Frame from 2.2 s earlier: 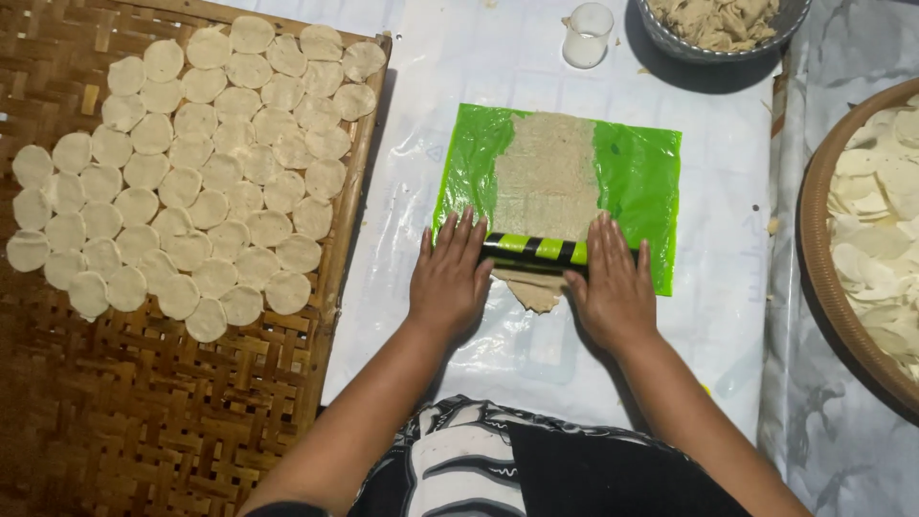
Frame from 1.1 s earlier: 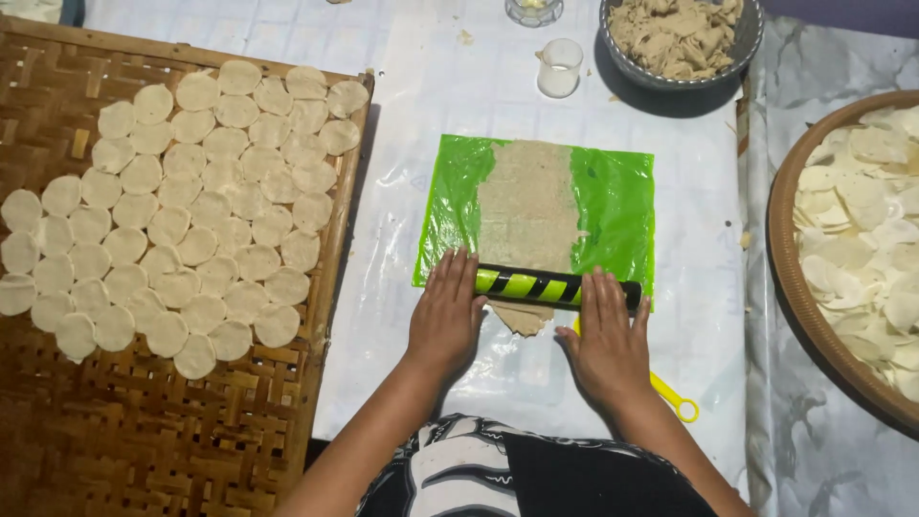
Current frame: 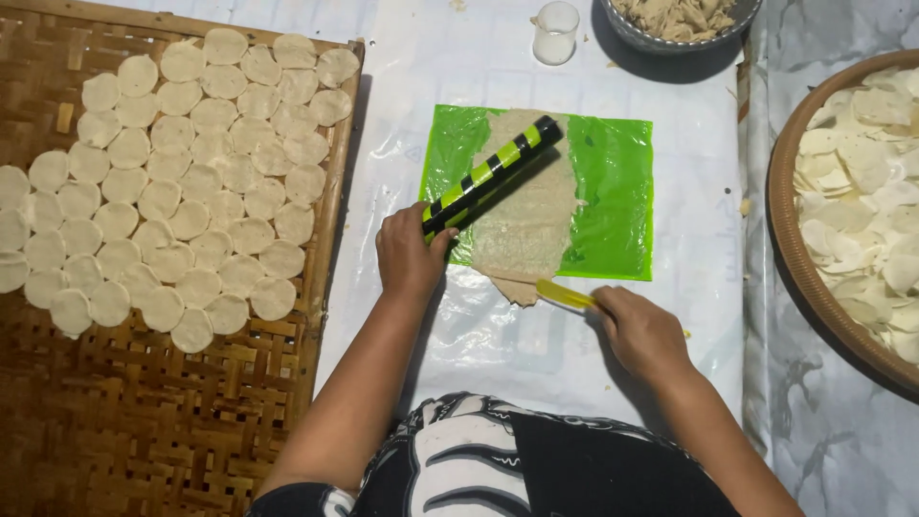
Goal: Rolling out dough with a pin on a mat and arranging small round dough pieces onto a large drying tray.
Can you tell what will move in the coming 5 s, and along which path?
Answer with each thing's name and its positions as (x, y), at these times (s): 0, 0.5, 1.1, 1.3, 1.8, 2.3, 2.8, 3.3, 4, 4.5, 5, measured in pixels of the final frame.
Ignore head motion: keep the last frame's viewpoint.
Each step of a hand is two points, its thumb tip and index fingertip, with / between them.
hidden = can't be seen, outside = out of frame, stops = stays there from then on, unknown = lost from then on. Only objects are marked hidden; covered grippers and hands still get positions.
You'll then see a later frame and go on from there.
green and black striped rolling pin: (481, 182) (480, 190) (478, 197) (478, 197) (484, 189) (507, 204) (570, 252) (563, 186) (555, 251) (552, 276) (563, 204)
yellow plastic spatula: (596, 304) (527, 266) (578, 308) (574, 312) (591, 274) (569, 343) stops
thin dough scrap: (517, 292) (517, 292) (530, 288) (533, 288) (560, 236) (568, 235) (568, 235) hidden hidden hidden hidden
left hand: (456, 235)/(429, 210) (442, 249)/(417, 210) (511, 296)/(517, 272) (515, 306)/(521, 278) (451, 258)/(438, 219) (455, 253)/(444, 213) (524, 254)/(524, 216) (532, 107)/(517, 71) (511, 249)/(504, 211) (489, 275)/(502, 246) (533, 171)/(522, 143)
right hand: (598, 313)/(594, 308) (530, 265)/(534, 264) (577, 304)/(584, 305) (572, 309)/(573, 322) (596, 305)/(595, 260) (606, 310)/(606, 272) (594, 272)/(606, 235) (617, 116)/(642, 93) (592, 268)/(618, 227) (626, 305)/(617, 274) (605, 175)/(623, 154)

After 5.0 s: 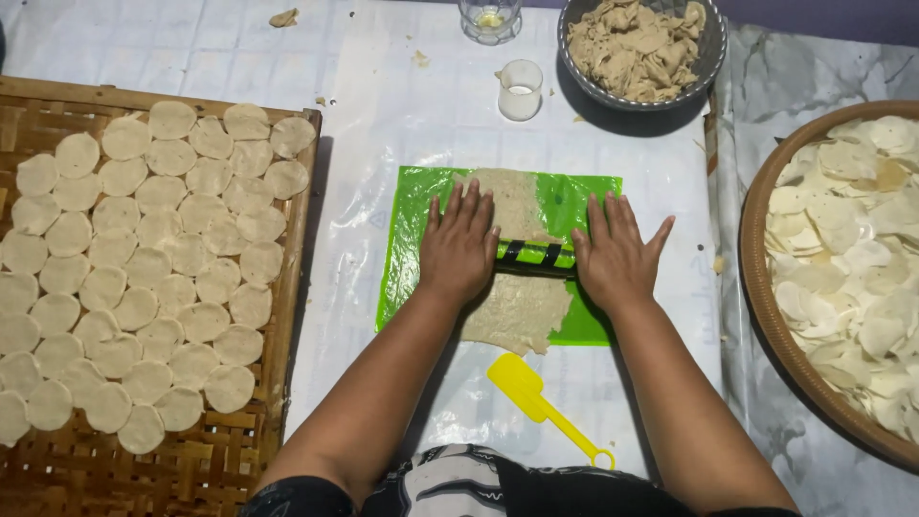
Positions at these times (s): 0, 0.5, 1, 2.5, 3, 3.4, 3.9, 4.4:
green and black striped rolling pin: (534, 257) (533, 246) (539, 207) (517, 234) (517, 234) (517, 234) (516, 222) (471, 221)
yellow plastic spatula: (546, 409) (546, 409) (546, 409) (667, 72) (638, 75) (661, 64) (709, 149) (620, 260)
lump of dough: hidden hidden hidden hidden hidden (629, 65) (663, 107) (580, 220)
left hand: (501, 229)/(490, 196) (490, 263)/(480, 221) (497, 152)/(472, 128) (606, 109)/(564, 79) (609, 98)/(564, 73) (614, 103)/(570, 75) (547, 250)/(525, 204) (475, 251)/(448, 215)
right hand: (575, 226)/(594, 201) (556, 267)/(585, 229) (601, 160)/(610, 155) (659, 78)/(659, 87) (622, 79)/(625, 94) (645, 63)/(645, 75) (698, 152)/(683, 162) (616, 285)/(606, 237)

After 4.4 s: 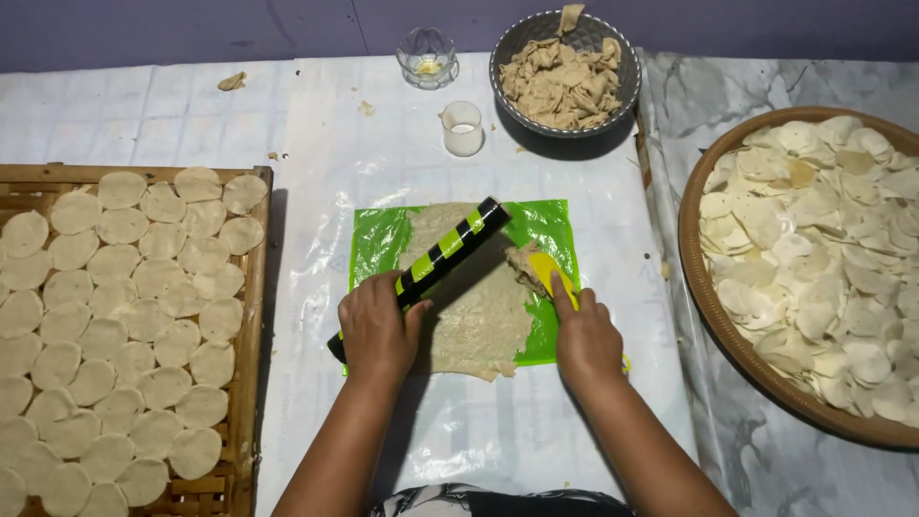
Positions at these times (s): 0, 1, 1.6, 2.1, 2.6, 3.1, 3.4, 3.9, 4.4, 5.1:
green and black striped rolling pin: (422, 277) (411, 291) (417, 298) (413, 297) (511, 290) (515, 257) (511, 284) (520, 275) (527, 295) (533, 301)
yellow plastic spatula: (572, 300) (573, 288) (560, 299) (565, 334) (537, 391) stops
left hand: (431, 305)/(400, 273) (418, 319)/(386, 294) (424, 327)/(393, 302) (419, 327)/(387, 300) (506, 307)/(504, 268) (498, 219)/(483, 188) (497, 280)/(484, 239) (502, 244)/(491, 213) (508, 286)/(497, 249) (504, 261)/(488, 237)
right hand: (572, 323)/(557, 277) (578, 308)/(555, 270) (560, 320)/(544, 282) (587, 363)/(552, 320) (558, 268)/(566, 258) (560, 210)/(574, 183) (553, 271)/(578, 241) (562, 237)/(581, 214) (554, 380)/(577, 356) (651, 297)/(659, 292)

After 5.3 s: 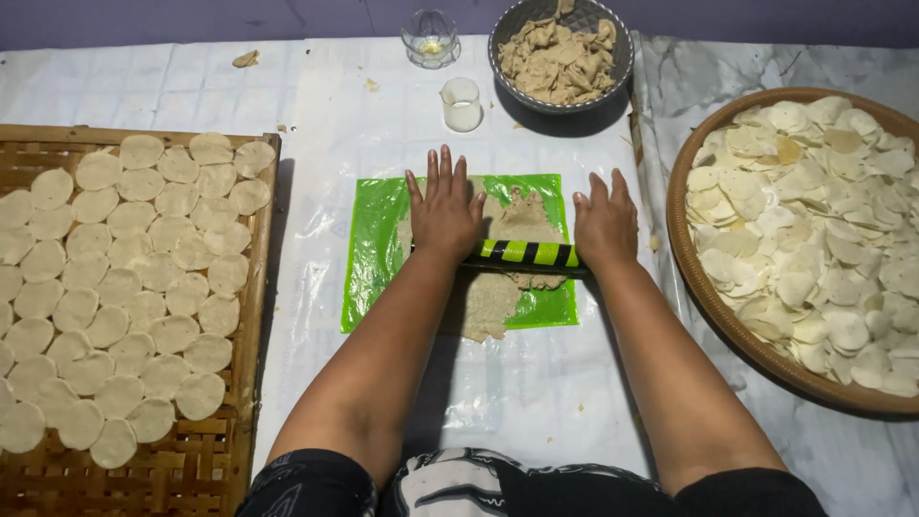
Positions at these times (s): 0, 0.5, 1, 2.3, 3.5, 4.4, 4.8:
green and black striped rolling pin: (505, 254) (504, 270) (483, 310) (486, 199) (482, 218) (492, 185) (491, 173)
left hand: (482, 190)/(463, 161) (472, 242)/(461, 209) (441, 323)/(453, 284) (459, 209)/(445, 178) (443, 234)/(437, 200) (464, 158)/(439, 135) (452, 189)/(447, 149)
right hand: (581, 195)/(594, 178) (553, 241)/(566, 215) (545, 332)/(558, 291) (511, 212)/(542, 181) (507, 236)/(536, 209) (521, 152)/(543, 141) (530, 200)/(528, 164)

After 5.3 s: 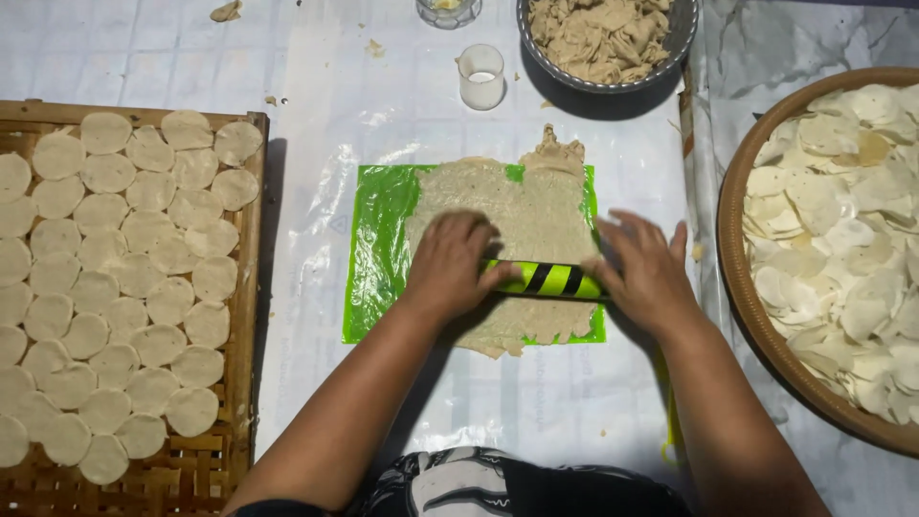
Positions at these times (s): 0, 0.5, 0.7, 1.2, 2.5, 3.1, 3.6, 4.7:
green and black striped rolling pin: (543, 280) (547, 303) (545, 326) (537, 358) (547, 311) (544, 278) (545, 230) (557, 157)
left hand: (517, 269)/(497, 236) (504, 266)/(497, 225) (505, 306)/(493, 263) (470, 362)/(488, 332) (508, 323)/(499, 273) (483, 285)/(490, 253) (511, 185)/(487, 155) (519, 164)/(494, 130)
right hand: (587, 262)/(594, 223) (591, 263)/(597, 231) (587, 305)/(599, 264) (602, 385)/(590, 343) (587, 309)/(603, 267) (591, 300)/(599, 265) (586, 181)/(601, 153) (563, 166)/(602, 134)

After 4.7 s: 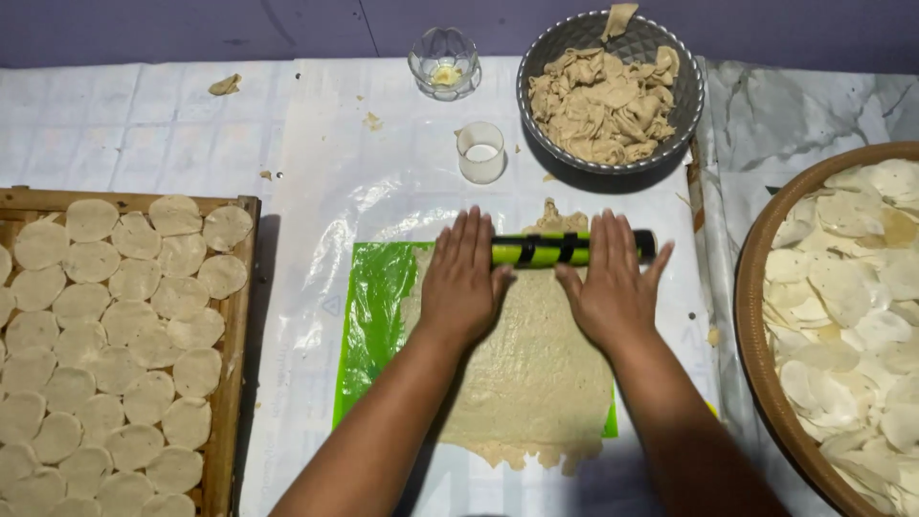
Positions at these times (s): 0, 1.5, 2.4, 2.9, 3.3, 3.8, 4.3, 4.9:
green and black striped rolling pin: (551, 250) (490, 380) (493, 380) (488, 398) (460, 471) (436, 481) (453, 481) (435, 388)
yellow plastic spatula: (712, 411) (612, 233) (648, 218) (608, 243) (535, 320) (488, 348) (627, 432) (642, 456)
ragged dough scrap: hidden (560, 218) (560, 218) (544, 236) (460, 335) (408, 368) stops
left hand: (511, 261)/(486, 221) (457, 403)/(434, 357) (459, 403)/(436, 357) (442, 416)/(434, 372) (408, 487)/(401, 443) (406, 496)/(396, 456) (397, 500)/(386, 471) (400, 407)/(395, 369)
right hand: (557, 259)/(597, 223) (595, 249)/(590, 246) (627, 221)/(645, 199) (579, 250)/(586, 261) (507, 346)/(517, 342) (494, 415)/(471, 356) (627, 485)/(627, 440) (485, 412)/(471, 369)

